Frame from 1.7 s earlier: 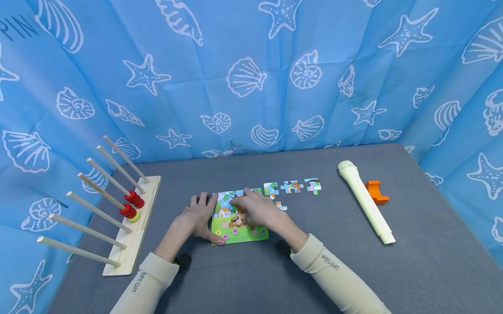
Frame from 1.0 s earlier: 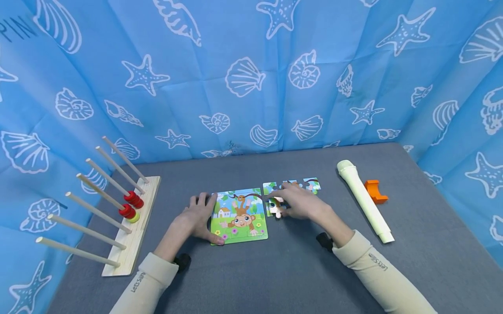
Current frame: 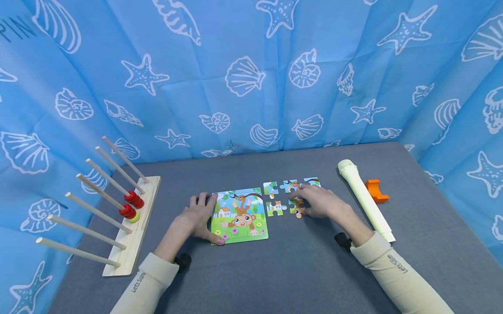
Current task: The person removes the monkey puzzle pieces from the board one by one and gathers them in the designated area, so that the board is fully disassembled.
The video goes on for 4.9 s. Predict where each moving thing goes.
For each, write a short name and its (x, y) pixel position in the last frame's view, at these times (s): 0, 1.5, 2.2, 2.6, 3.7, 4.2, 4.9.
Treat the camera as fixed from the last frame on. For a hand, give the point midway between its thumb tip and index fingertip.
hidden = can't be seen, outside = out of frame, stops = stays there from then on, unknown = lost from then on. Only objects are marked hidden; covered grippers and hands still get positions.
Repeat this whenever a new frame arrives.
blue-green puzzle edge piece: (256, 208) hidden hidden (253, 209) (255, 207) (286, 203) (317, 204)
right hand: (298, 206) (251, 220) (252, 221) (252, 220) (261, 210) (290, 205) (322, 204)

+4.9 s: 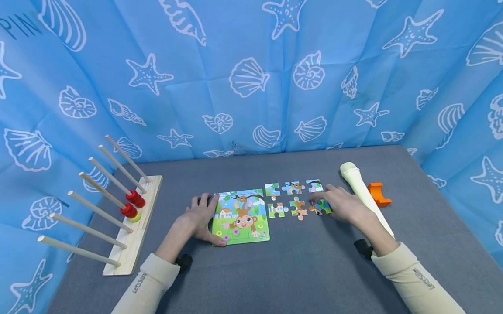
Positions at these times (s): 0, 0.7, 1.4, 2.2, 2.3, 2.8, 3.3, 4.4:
right hand: (325, 206) (318, 208) (307, 207) (250, 215) (243, 218) (228, 235) stops

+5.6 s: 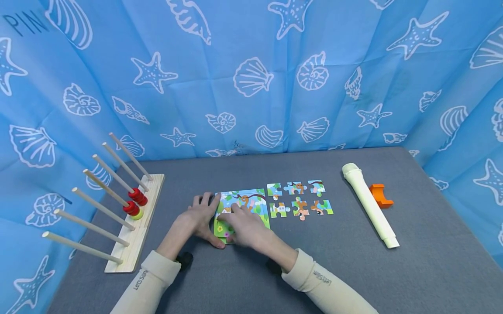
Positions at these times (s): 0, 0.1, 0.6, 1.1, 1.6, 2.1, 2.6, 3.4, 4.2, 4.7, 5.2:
green corner puzzle piece with flowers: (224, 229) (227, 228) (257, 226) (282, 231) stops
right hand: (227, 231) (229, 230) (259, 227) (283, 234) (285, 232) (276, 232) (253, 235) (241, 236) (242, 236) (244, 235) (248, 233)

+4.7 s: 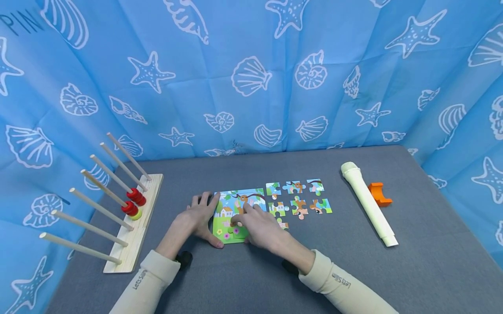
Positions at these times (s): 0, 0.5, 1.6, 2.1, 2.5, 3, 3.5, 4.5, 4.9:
puzzle piece with monkey face and grass: (240, 230) (245, 230) (304, 230) (304, 231) (308, 230) stops
right hand: (243, 235) (247, 233) (304, 233) (303, 232) (288, 229) (269, 230) (258, 237) (259, 234) (259, 233)

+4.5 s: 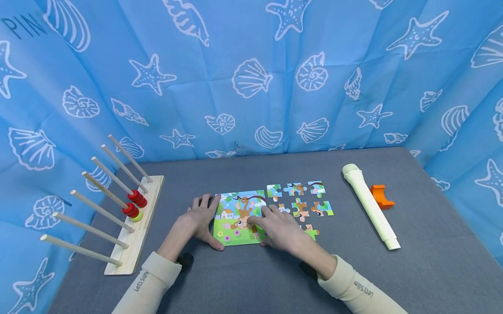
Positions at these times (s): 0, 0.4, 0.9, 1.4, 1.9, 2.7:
green corner puzzle piece with logo: (259, 231) (259, 231) (260, 229) (273, 227) (310, 227) (330, 230)
right hand: (259, 236) (260, 235) (261, 234) (277, 231) (312, 231) (332, 233)

